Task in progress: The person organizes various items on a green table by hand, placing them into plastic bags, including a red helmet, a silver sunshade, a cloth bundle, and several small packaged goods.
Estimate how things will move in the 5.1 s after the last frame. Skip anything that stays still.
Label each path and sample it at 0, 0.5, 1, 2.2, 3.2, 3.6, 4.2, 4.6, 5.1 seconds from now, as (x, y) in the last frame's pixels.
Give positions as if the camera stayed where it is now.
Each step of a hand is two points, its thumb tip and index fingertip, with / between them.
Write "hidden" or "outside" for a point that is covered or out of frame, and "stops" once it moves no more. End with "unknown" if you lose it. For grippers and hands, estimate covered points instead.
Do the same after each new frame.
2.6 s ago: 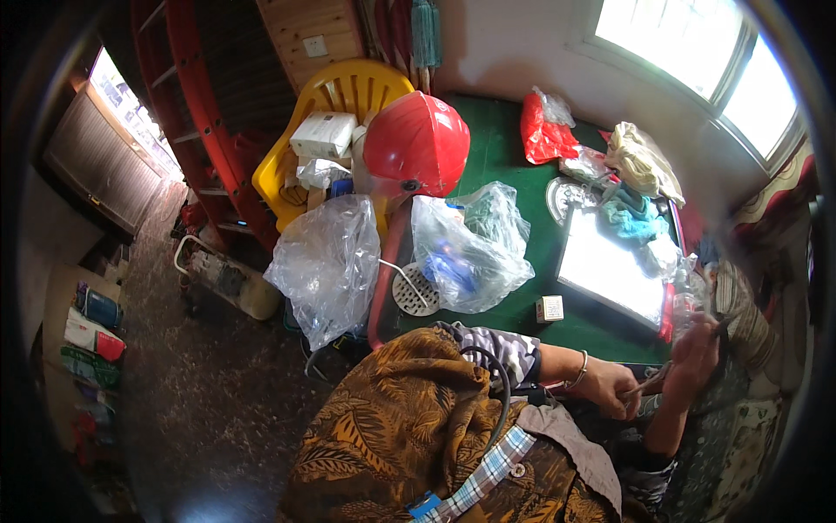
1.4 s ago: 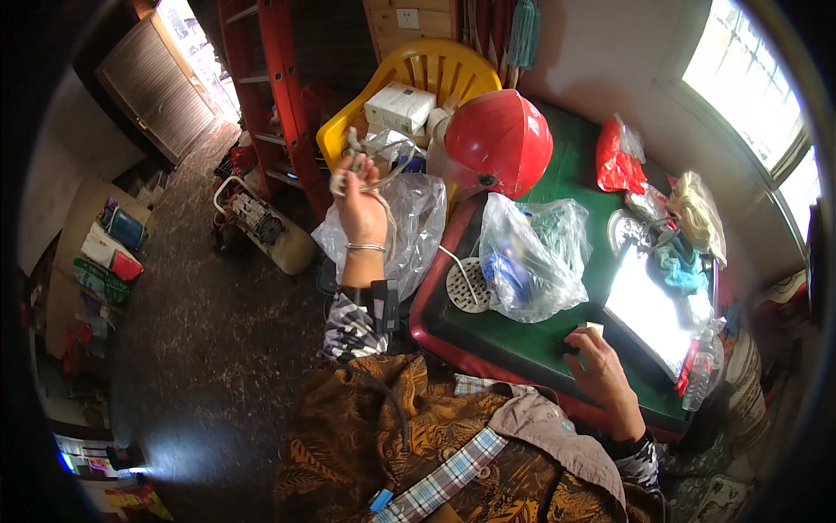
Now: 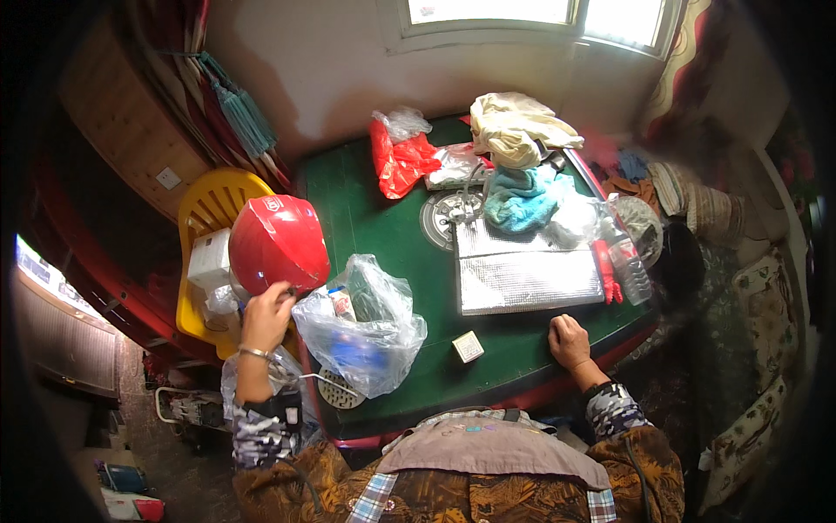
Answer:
red plastic bag: (400, 161) (407, 160) (411, 206) (490, 262) stops
thin clear plastic bag: (405, 123) (405, 123) (405, 123) (429, 150) (524, 299) (527, 318) (546, 386) (559, 364) (625, 380)
left hand: (292, 299)/(287, 288) (393, 170)/(358, 162) (344, 208)/(359, 193) (423, 143)/(425, 144) (408, 243)/(419, 238) (388, 246)/(396, 242) (561, 399)/(588, 364) (517, 291)/(530, 282) (559, 331)/(563, 288)
right hand: (554, 328)/(556, 327) (560, 335)/(561, 333) (560, 332)/(561, 331) (560, 338)/(562, 335) (631, 336)/(626, 335) (647, 354)/(640, 351) (593, 405)/(595, 392) (662, 403)/(665, 397) (712, 399)/(711, 391)

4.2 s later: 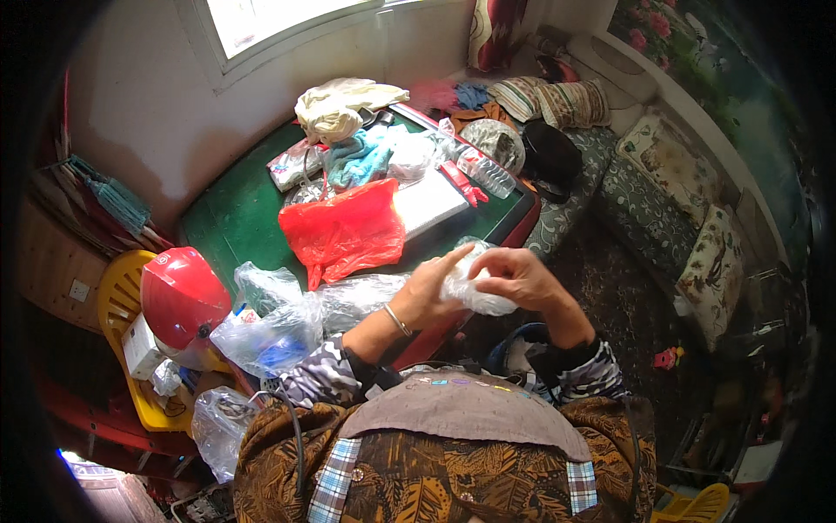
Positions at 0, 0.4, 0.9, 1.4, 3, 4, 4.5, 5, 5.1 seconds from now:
red plastic bag: (345, 231) (345, 231) (345, 231) (345, 231) (345, 231) (316, 185) (295, 203) (414, 279) (447, 285)
thin clear plastic bag: (431, 288) (435, 266) (517, 254) (542, 263) (458, 282) (533, 253) (602, 287) (530, 349) (527, 341)
left hand: (457, 295)/(459, 251) (363, 223)/(368, 211) (416, 237)/(404, 203) (487, 230)/(496, 207) (404, 318)/(422, 313) (294, 232)/(300, 213) (270, 237)/(271, 222) (370, 309)/(375, 303) (400, 311)/(414, 297)
right hand: (485, 282)/(482, 272) (565, 255)/(565, 249) (621, 230)/(616, 224) (618, 244)/(609, 245) (499, 274)/(489, 265) (561, 270)/(562, 264) (611, 311)/(614, 302) (535, 330)/(544, 317) (523, 308)/(525, 274)

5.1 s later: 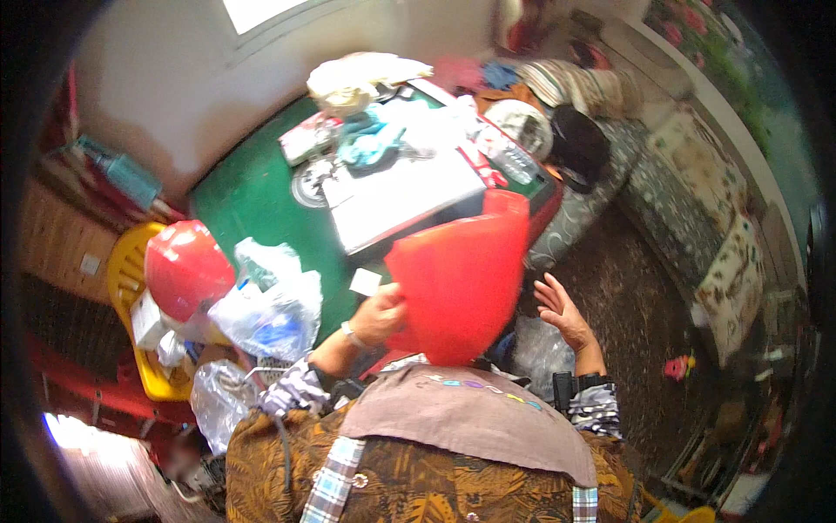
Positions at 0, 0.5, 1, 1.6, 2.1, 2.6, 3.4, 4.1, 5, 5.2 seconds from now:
red plastic bag: (460, 285) (386, 279) (262, 333) (254, 394) (254, 414) (235, 407) (212, 387) hidden hidden hidden
large clear plastic bag: (222, 405) (222, 405) (222, 405) (237, 417) (202, 422) (185, 408) (210, 408) (185, 420) stops
red and white printed plastic package: (308, 137) (308, 137) (308, 137) (308, 137) (308, 137) (308, 137) (308, 137) (308, 137) (277, 118) (230, 110)
left hand: (406, 307)/(422, 293) (365, 323)/(382, 271) (296, 364)/(270, 343) (238, 424)/(232, 426) (182, 440)/(193, 428) (161, 430)/(173, 413) (185, 423)/(163, 429) (227, 208)/(228, 198) (251, 130)/(249, 127) (202, 134)/(200, 128)
right hand: (541, 315)/(547, 276) (453, 265)/(441, 251) (347, 362)/(314, 318) (271, 365)/(242, 333) (257, 400)/(249, 398) (221, 411)/(211, 402) (218, 377)/(212, 373) (479, 220)/(480, 217) (484, 230)/(483, 228) (481, 227)/(480, 226)

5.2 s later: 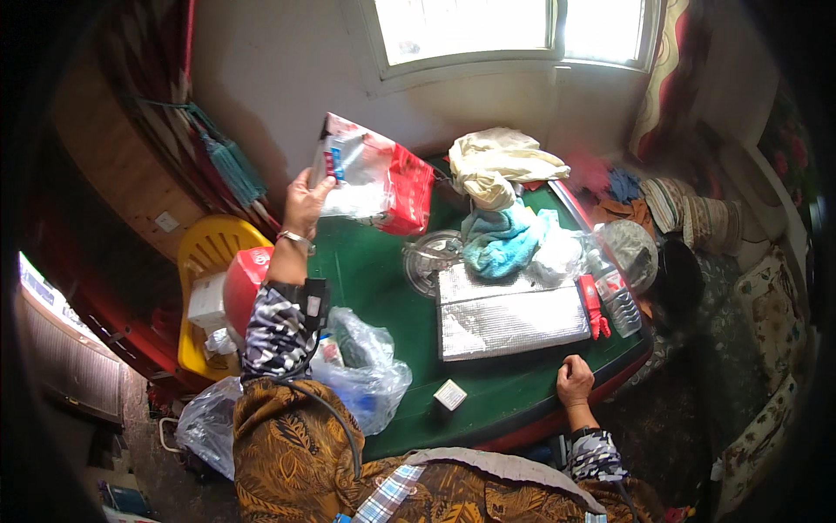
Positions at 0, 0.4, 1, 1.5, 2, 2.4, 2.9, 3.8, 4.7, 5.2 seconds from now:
large clear plastic bag: (209, 425) (209, 425) (209, 425) (209, 425) (209, 425) (209, 425) (254, 426) (258, 425) (268, 410) (268, 410)
red and white printed plastic package: (374, 177) (346, 291) (371, 419) (439, 469) (445, 451) (321, 462) (272, 439) (272, 411) hidden hidden
left hand: (333, 179)/(332, 171) (296, 278)/(299, 265) (306, 378)/(319, 372) (431, 432)/(439, 426) (433, 418)/(438, 403) (312, 449)/(301, 420) (222, 430)/(209, 423) (240, 446)/(245, 443) (366, 378)/(339, 357) (361, 383)/(339, 371)
right hand: (568, 365)/(567, 364) (567, 357)/(568, 356) (450, 420)/(448, 406) (460, 495)/(445, 483) (451, 464)/(438, 444) (354, 428)/(350, 410) (283, 417)/(284, 409) (287, 410)/(290, 403) (465, 227)/(471, 216) (524, 164)/(526, 152)

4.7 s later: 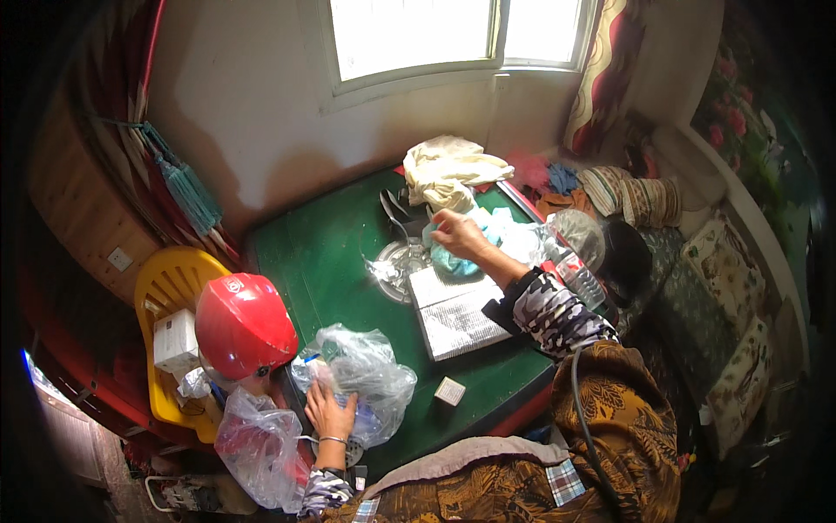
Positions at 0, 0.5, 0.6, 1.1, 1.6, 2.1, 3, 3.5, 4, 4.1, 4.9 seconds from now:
cream knotted cloth bundle: (449, 171) (452, 169) (494, 138) (545, 180) (517, 241) stops
bunch of long red packets: hidden (439, 169) (439, 169) (439, 169) (439, 169) (433, 171) (459, 139) (428, 216) (426, 366) (439, 370) (464, 396)
left hand: (355, 398)/(322, 383) (352, 404)/(326, 397) (353, 401)/(328, 392) (348, 401)/(326, 396) (347, 406)/(324, 399) (346, 421)/(320, 410) (345, 410)/(322, 402) (312, 403)/(303, 393) (422, 385)/(422, 372) (412, 391)/(412, 377) (485, 396)/(477, 372)
right hand: (432, 233)/(435, 223) (473, 170)/(474, 158) (525, 133)/(525, 125) (534, 206)/(530, 191) (448, 178)/(453, 175) (446, 193)/(445, 171) (477, 140)/(468, 135) (453, 215)/(441, 207) (464, 357)/(444, 349) (488, 346)/(471, 336) (499, 411)/(479, 380)

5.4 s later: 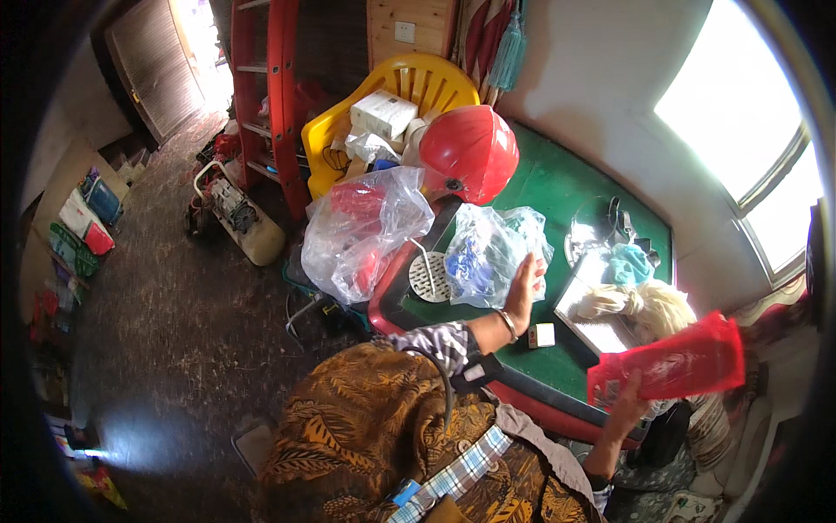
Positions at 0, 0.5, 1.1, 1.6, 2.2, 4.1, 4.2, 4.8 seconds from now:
bunch of long red packets: (669, 367) (623, 384) (502, 328) (458, 255) (412, 207) (399, 139) (405, 145) (420, 151)
left hand: (533, 258)/(538, 254) (537, 300)/(539, 293) (502, 335)/(535, 350) (437, 225)/(480, 245) (414, 209)/(423, 200) (405, 154)/(396, 148) (407, 159)/(397, 153) (418, 169)/(411, 164)
right hand: (619, 373)/(625, 365) (592, 398)/(596, 393) (498, 395)/(520, 368) (457, 298)/(458, 290) (414, 249)/(421, 238) (480, 297)/(480, 277) stops

